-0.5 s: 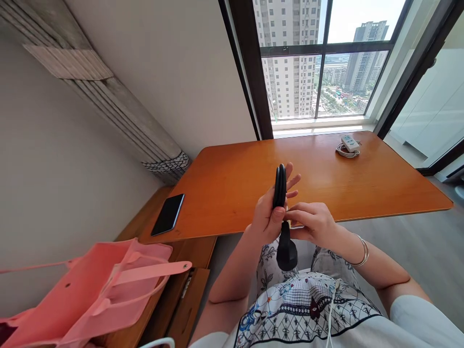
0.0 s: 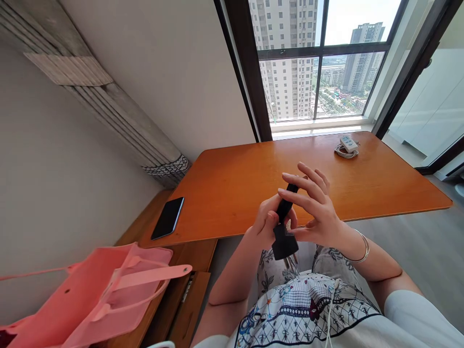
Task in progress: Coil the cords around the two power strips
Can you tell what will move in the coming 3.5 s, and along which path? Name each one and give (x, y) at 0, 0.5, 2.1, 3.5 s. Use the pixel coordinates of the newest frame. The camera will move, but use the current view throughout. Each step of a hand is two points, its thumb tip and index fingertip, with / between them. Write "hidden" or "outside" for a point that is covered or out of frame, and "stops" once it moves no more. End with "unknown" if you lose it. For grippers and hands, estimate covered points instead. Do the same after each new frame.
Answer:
yellowish power strip with black cord: (288, 230) (284, 222) (303, 192) (317, 188)
left hand: (278, 203)/(285, 201) (262, 215)/(279, 198) (274, 183)/(286, 195) (294, 185)/(302, 191)
right hand: (277, 228)/(273, 196) (284, 213)/(294, 157) (303, 186)/(293, 189) (317, 183)/(319, 183)

